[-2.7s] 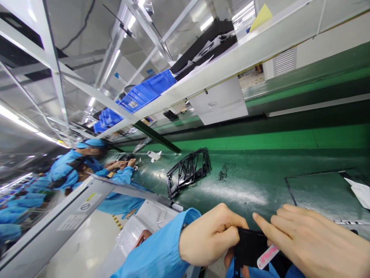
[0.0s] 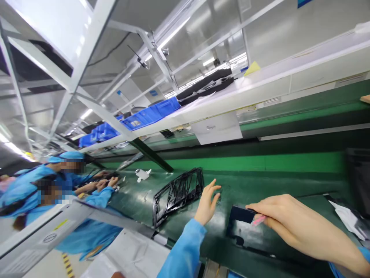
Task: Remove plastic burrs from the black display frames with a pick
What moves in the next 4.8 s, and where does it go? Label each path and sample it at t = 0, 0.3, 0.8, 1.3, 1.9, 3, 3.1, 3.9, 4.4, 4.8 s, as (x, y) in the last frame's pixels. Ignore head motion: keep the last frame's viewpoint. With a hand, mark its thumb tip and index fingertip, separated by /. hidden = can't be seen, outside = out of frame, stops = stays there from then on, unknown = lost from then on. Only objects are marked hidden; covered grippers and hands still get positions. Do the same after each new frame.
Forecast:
black plastic display frame: (254, 236) (245, 233) (231, 235) (242, 236) (257, 241) (253, 224) stops
pink and metal pick: (258, 220) (257, 213) (292, 224) (296, 217) (263, 194) (250, 227) (250, 227) (250, 230) (249, 231) (248, 234)
left hand: (223, 191)/(223, 189) (218, 210)/(223, 225) unknown
right hand: (263, 217)/(247, 217) (262, 210)/(253, 212) (268, 208)/(263, 212) (272, 202)/(269, 205) (257, 193)/(258, 205) (242, 228)/(241, 226) (243, 228)/(241, 226) (244, 232)/(240, 229) (244, 233)/(239, 228) unknown

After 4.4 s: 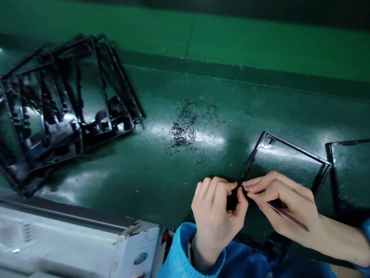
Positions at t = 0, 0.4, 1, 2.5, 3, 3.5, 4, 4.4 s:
pink and metal pick: (278, 210) (272, 213) (264, 217) stops

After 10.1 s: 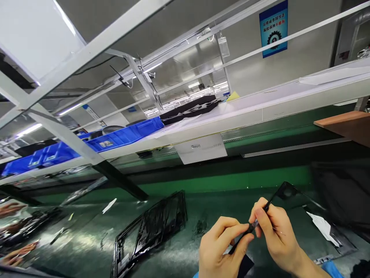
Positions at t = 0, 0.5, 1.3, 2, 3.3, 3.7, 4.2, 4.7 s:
black plastic display frame: (292, 243) (299, 253) (304, 254) (298, 246) (287, 241) (289, 236) (300, 235) (300, 236)
pink and metal pick: (276, 229) (277, 229) (279, 229) (277, 220) (277, 206) (267, 211) (275, 211) (278, 208)
left hand: (247, 233)/(248, 229) (239, 229)/(244, 234) (238, 231)/(243, 230) (232, 246)/(238, 251) (222, 223)/(232, 231) (221, 212)/(229, 222) (231, 221)/(237, 221) (217, 225)/(222, 232)
right hand: (254, 211)/(251, 227) (254, 214)/(249, 228) (260, 207)/(252, 218) (259, 199)/(253, 212) (262, 188)/(255, 202) (249, 197)/(246, 212) (258, 194)/(253, 207) (261, 191)/(255, 207)

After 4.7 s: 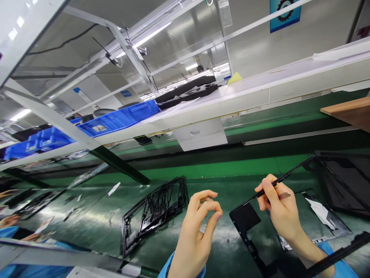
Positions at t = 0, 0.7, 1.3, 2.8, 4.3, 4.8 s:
black plastic display frame: (304, 224) (304, 229) (308, 230) (312, 227) (306, 227) (249, 206)
pink and metal pick: (282, 196) (279, 207) (288, 206) (296, 203) (291, 193) (251, 202)
left hand: (217, 210)/(222, 216) (227, 217)/(233, 224) (227, 214)/(231, 219) (223, 217)/(232, 225) (213, 206)/(220, 206) (224, 224)/(226, 215)
right hand: (264, 179)/(257, 194) (260, 187)/(252, 203) (268, 183)/(260, 199) (275, 179)/(266, 194) (271, 178)/(266, 193) (239, 204)/(249, 210)

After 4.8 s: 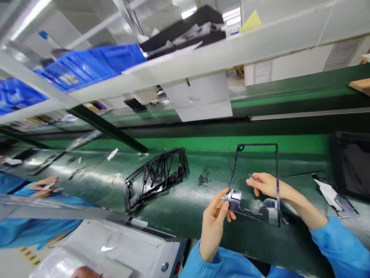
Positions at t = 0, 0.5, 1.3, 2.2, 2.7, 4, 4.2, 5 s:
black plastic display frame: (255, 184) (250, 191) (249, 185) stops
pink and metal pick: (257, 180) (268, 202) (244, 211) stops
left hand: (228, 199)/(229, 189) (242, 227)/(233, 205) (235, 220)/(231, 206) stops
right hand: (244, 180)/(254, 187) (266, 194)/(261, 208) (237, 214)/(232, 211) stops

